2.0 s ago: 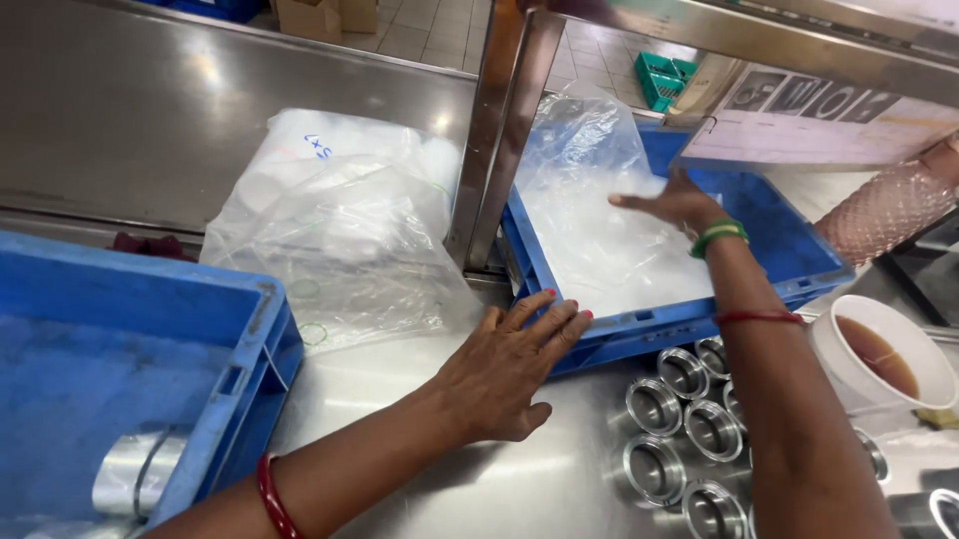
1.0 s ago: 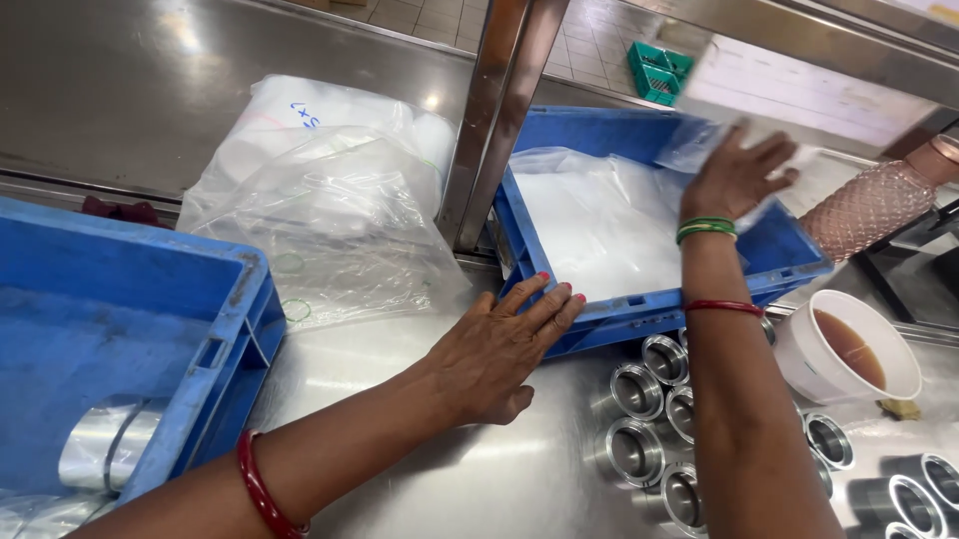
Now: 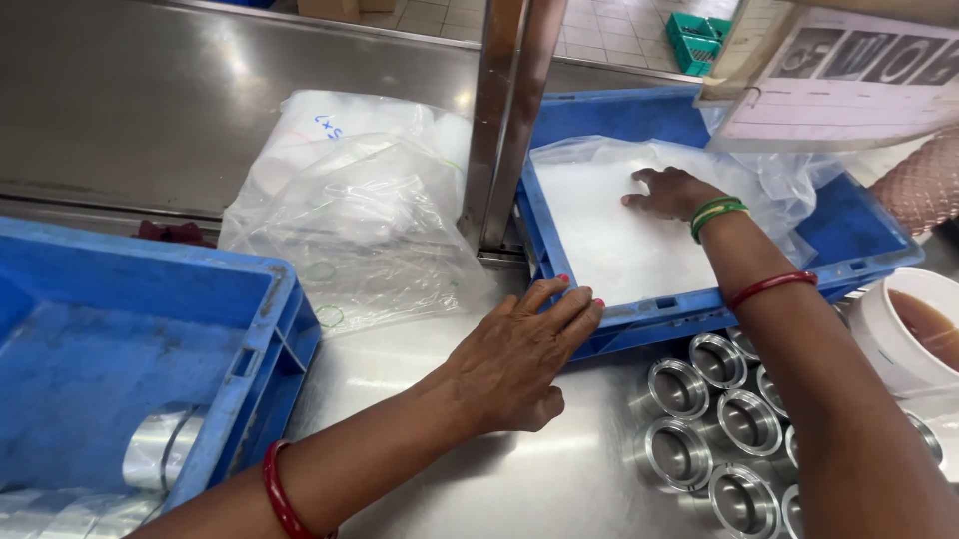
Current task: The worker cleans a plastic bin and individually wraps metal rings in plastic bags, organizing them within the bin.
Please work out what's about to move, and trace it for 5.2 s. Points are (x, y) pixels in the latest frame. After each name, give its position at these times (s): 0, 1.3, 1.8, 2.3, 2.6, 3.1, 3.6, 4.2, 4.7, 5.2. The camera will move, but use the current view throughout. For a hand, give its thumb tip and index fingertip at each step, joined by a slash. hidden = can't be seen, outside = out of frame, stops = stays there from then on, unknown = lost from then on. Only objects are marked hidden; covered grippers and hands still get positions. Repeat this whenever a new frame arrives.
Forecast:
stack of small translucent plastic bags: (622, 228) (623, 225) (626, 215) (626, 215) (626, 215) (625, 214) (617, 201) (630, 190) (639, 188) (632, 197)
left hand: (543, 397)/(595, 305) (534, 383)/(591, 301) (531, 380)/(589, 303) (529, 383)/(585, 306) (529, 378)/(587, 303) (532, 380)/(590, 306) (557, 372)/(619, 289) (564, 360)/(612, 283) stops
right hand: (621, 203)/(636, 176) (597, 182)/(607, 197) (673, 209)/(683, 179) (641, 216)/(622, 174) (665, 205)/(658, 184) (572, 190)/(580, 175) (596, 160)/(620, 153) (619, 147)/(643, 146) (617, 147)/(642, 146) (620, 159)/(652, 156)

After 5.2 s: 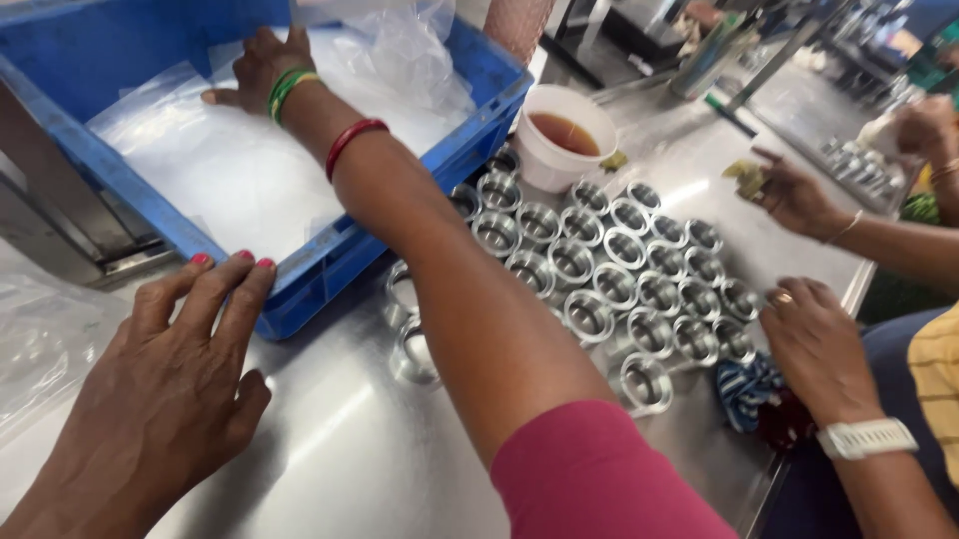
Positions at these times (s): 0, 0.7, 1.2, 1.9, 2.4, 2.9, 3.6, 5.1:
stack of small translucent plastic bags: (247, 138) (249, 125) (246, 124) (252, 127) (249, 132) (256, 122) (231, 123) (175, 71)
right hand: (201, 96)/(244, 77) (185, 87)/(250, 68) (211, 71)/(220, 87) (224, 68)/(238, 78) (220, 89)/(235, 84) (238, 104)/(246, 102) (230, 113)/(232, 109) (222, 78)/(207, 62)

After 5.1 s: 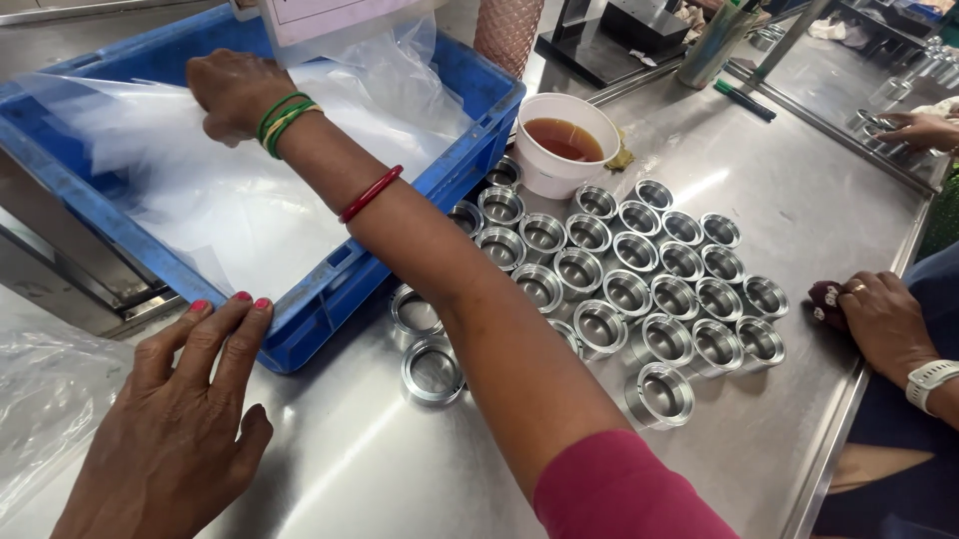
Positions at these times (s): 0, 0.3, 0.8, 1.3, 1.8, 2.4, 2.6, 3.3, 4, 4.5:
stack of small translucent plastic bags: (187, 127) (184, 151) (167, 137) (106, 95) (206, 44) (364, 51) (415, 118) outside outside outside
left hand: (262, 415)/(255, 307) (260, 413)/(253, 306) (256, 412)/(252, 307) (241, 410)/(251, 300) (205, 419)/(203, 306) (194, 417)/(204, 300) (168, 437)/(181, 310) outside outside outside
right hand: (232, 128)/(217, 115) (207, 137)/(207, 138) (224, 115)/(209, 117) (160, 34)/(124, 19) (265, 69)/(263, 44) (367, 93)/(351, 71) (411, 139)/(387, 128) outside outside outside

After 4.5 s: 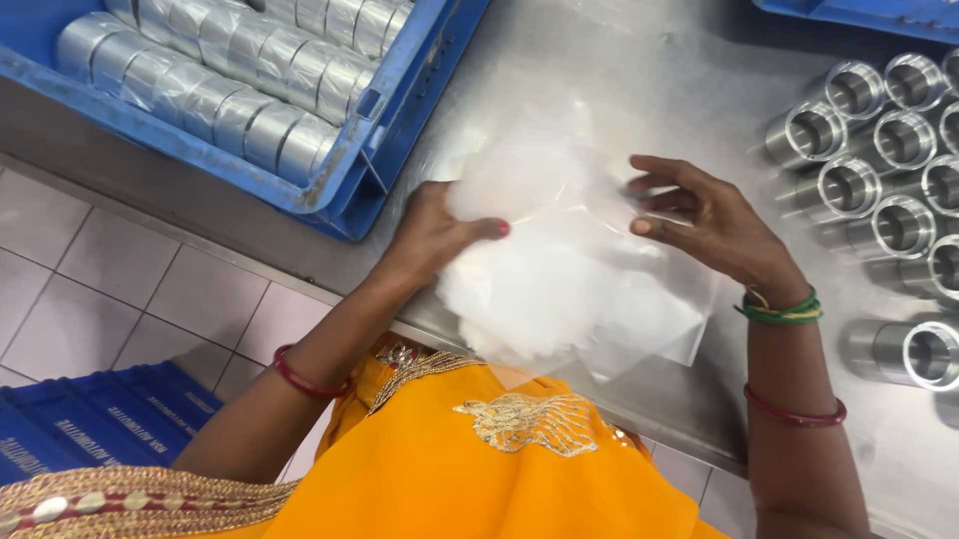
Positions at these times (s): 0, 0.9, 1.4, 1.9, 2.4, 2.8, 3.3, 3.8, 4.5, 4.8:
stack of small translucent plastic bags: (562, 255) (547, 241) (688, 236) (557, 259) (568, 250) (572, 268) (560, 250) (547, 275) (518, 239) (520, 249)
left hand: (507, 237)/(499, 204) (485, 236)/(470, 215) (482, 243)/(448, 197) (528, 250)/(522, 228) (544, 242)/(530, 170) (549, 242)/(538, 226) (518, 230)/(519, 204) (521, 257)/(531, 240) (504, 228)/(509, 208) (508, 221)/(505, 197)
right hand: (631, 235)/(634, 172) (632, 304)/(656, 292) (716, 248)/(763, 191) (589, 255)/(579, 189) (679, 200)/(593, 146) (654, 236)/(603, 191) (605, 249)/(601, 188) (632, 329)/(634, 265) (777, 225)/(774, 221) (582, 254)/(598, 234)

